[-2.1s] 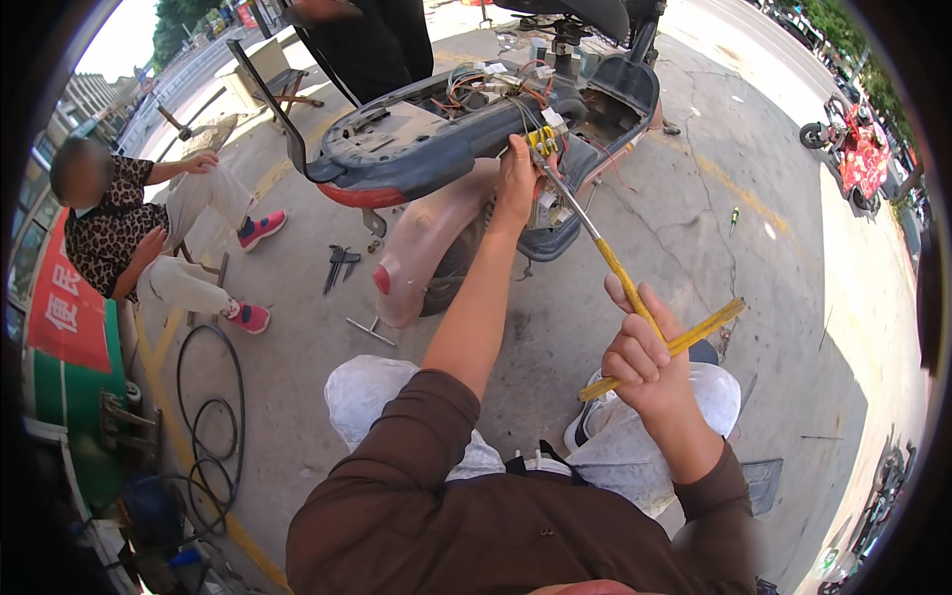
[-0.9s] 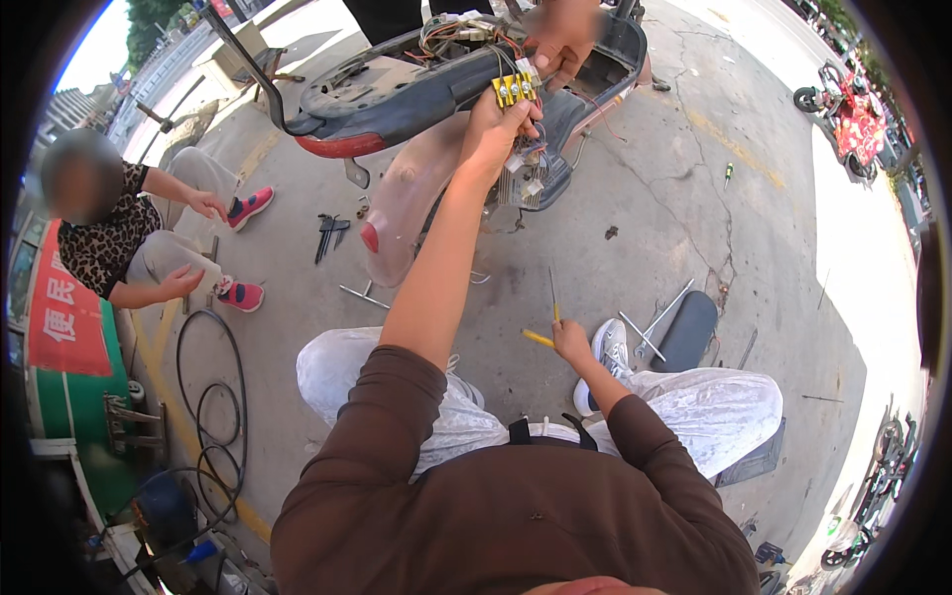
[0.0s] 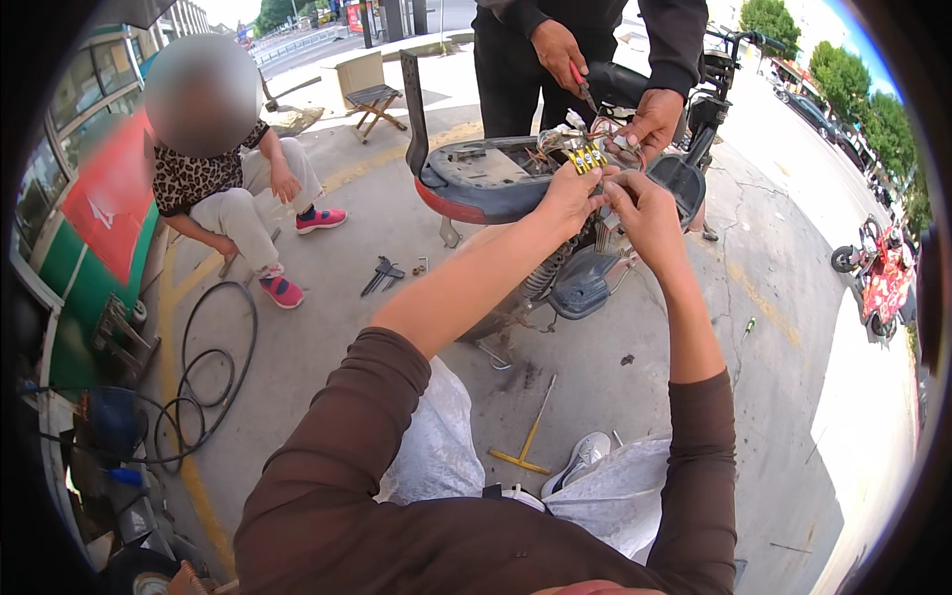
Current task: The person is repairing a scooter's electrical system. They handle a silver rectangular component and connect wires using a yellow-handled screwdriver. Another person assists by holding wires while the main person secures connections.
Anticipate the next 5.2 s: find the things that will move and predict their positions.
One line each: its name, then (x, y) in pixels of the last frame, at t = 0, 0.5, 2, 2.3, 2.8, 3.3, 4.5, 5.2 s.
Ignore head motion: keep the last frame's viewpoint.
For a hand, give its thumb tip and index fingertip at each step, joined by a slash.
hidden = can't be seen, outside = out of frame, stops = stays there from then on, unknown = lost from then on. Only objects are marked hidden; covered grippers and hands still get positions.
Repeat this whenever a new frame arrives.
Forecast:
left hand: (600, 166)/(604, 156) (613, 170)/(614, 159) (581, 149)/(606, 158) stops
right hand: (609, 187)/(610, 188) (608, 148)/(618, 151) (607, 154)/(612, 149) stops

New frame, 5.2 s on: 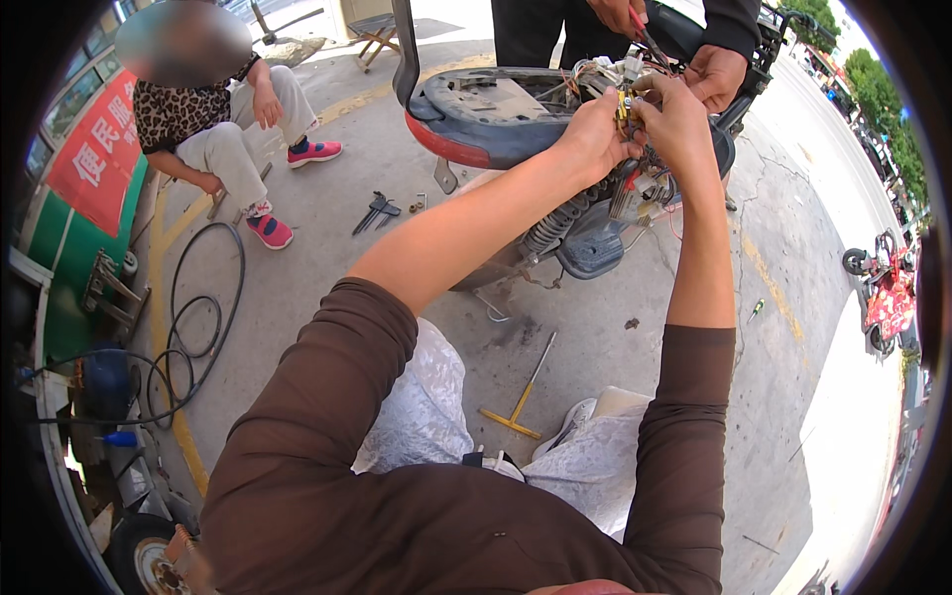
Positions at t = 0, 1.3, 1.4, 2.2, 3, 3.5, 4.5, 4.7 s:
left hand: (609, 86)/(642, 104) (608, 86)/(646, 103) (607, 86)/(646, 103) (608, 87)/(641, 103) (608, 86)/(643, 98) (598, 78)/(640, 100) (594, 70)/(647, 86) (591, 71)/(645, 93)
right hand: (642, 99)/(644, 95) (672, 70)/(659, 64) (679, 66)/(662, 59) (631, 100)/(633, 95) stops

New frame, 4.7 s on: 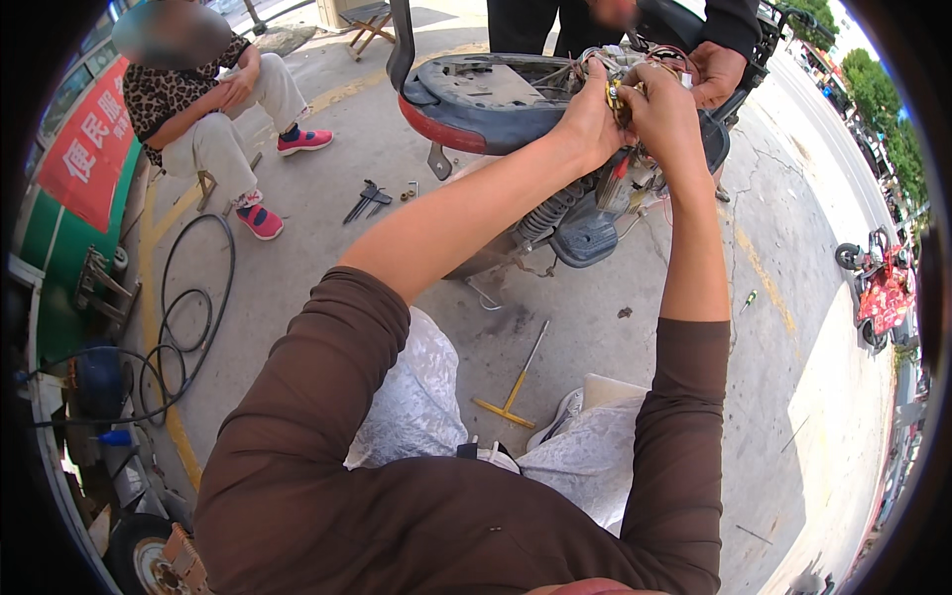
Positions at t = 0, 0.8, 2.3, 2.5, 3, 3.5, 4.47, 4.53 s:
right hand: (628, 91)/(633, 83) (627, 94)/(630, 84) (685, 48)/(661, 41) (666, 53)/(643, 54) (624, 84)/(633, 86) (618, 86)/(621, 84) stops

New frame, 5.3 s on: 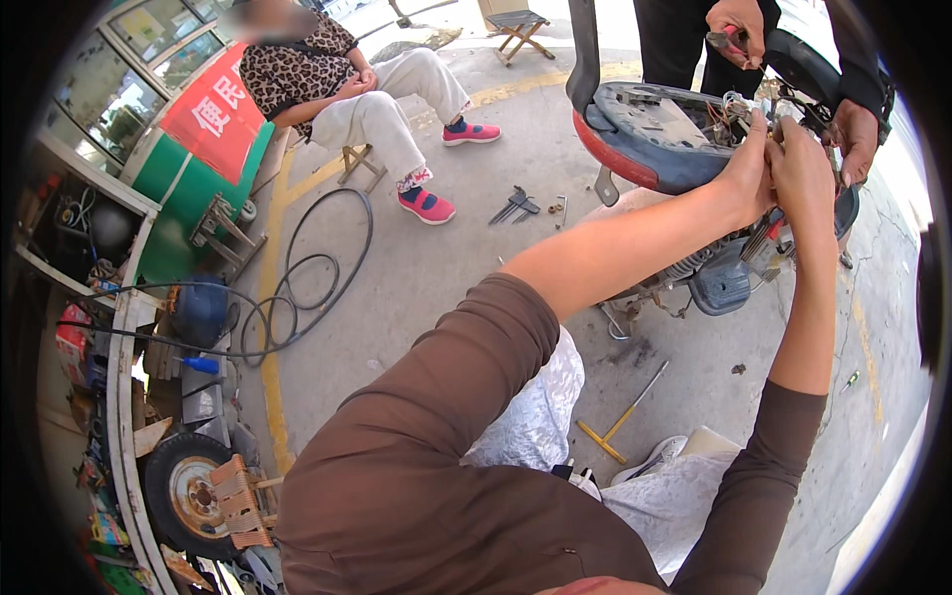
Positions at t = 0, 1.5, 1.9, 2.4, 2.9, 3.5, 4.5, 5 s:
right hand: (776, 140)/(783, 139) (772, 138)/(777, 136) (769, 136)/(777, 134) (767, 143)/(774, 137) (767, 145)/(777, 146) (768, 142)/(772, 142) (773, 146)/(774, 142) (813, 118)/(804, 118)

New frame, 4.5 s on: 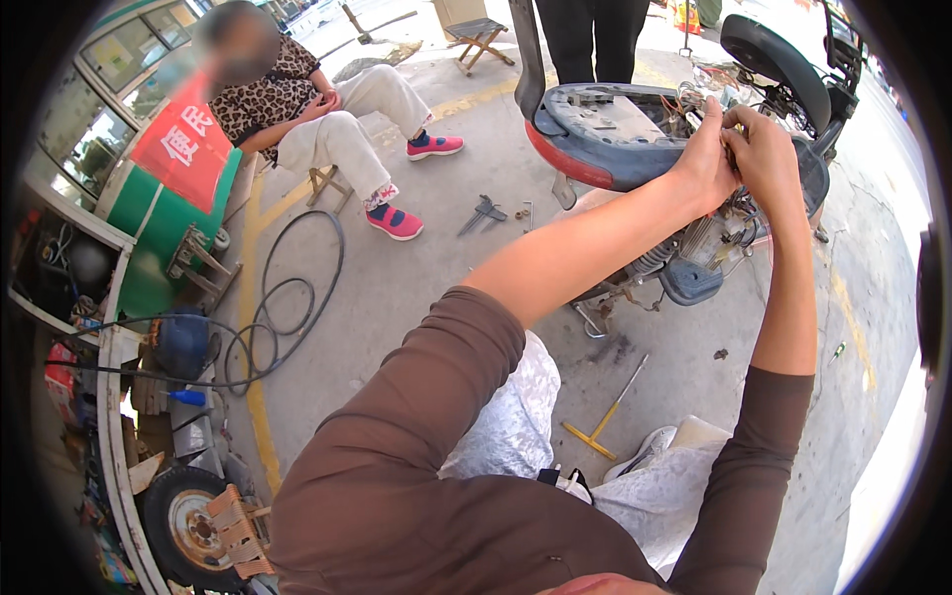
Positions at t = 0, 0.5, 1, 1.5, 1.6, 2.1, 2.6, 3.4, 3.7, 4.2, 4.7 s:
silver controller box with wires: (711, 238) (711, 238) (711, 238) (738, 250) (740, 251) (748, 245) (768, 249) (781, 263) (772, 256) (759, 255) (764, 273)
left hand: (703, 96)/(750, 114) (698, 91)/(749, 122) (696, 98)/(736, 120) (708, 111)/(736, 129) (708, 110)/(738, 126) (709, 110)/(737, 124) (720, 111)/(734, 117) (724, 116)/(736, 120) (718, 110)/(736, 115) (710, 105)/(734, 109) (706, 109)/(727, 106)
right hand: (728, 131)/(730, 127) (768, 98)/(759, 100) (784, 123)/(766, 109) (754, 162)/(740, 163) (751, 167)/(741, 168) (721, 152)/(720, 159) (739, 145)/(732, 154) (750, 162)/(743, 173) (736, 152)/(731, 161) (726, 151)/(734, 163) (736, 177)/(741, 188)

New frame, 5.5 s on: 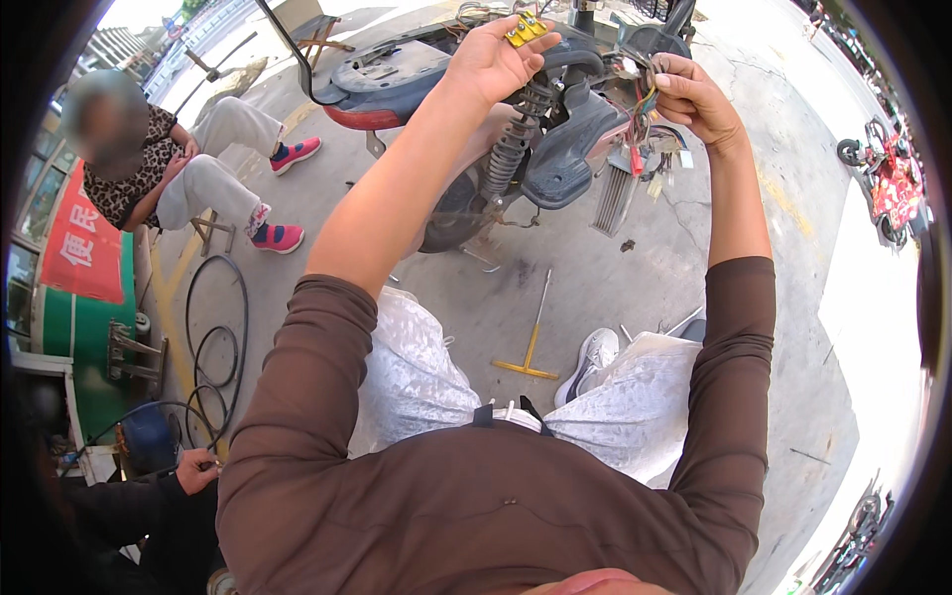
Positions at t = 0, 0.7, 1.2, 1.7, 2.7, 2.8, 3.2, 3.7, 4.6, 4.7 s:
yellow terminal block: (525, 30) (541, 51) (541, 51) (541, 51) (542, 37) (539, 35) (540, 34) (533, 32) (523, 25) (525, 26)
silver controller box with wires: (619, 193) (573, 130) (255, 239) (361, 449) hidden hidden hidden hidden hidden hidden
left hand: (508, 16)/(534, 17) (597, 168)/(559, 99) (285, 236)/(249, 219) (355, 445)/(360, 444) (379, 125)/(394, 96) (420, 80)/(436, 52) (524, 24)/(520, 20) (518, 26)/(512, 27) (509, 23)/(507, 14) (508, 25)/(506, 18)
right hand: (658, 77)/(654, 83) outside outside (624, 1)/(608, 2) (548, 43)/(553, 58) (546, 40)/(552, 55) (546, 40)/(553, 51) (538, 36)/(550, 40) (525, 25)/(527, 37) (528, 24)/(532, 33)

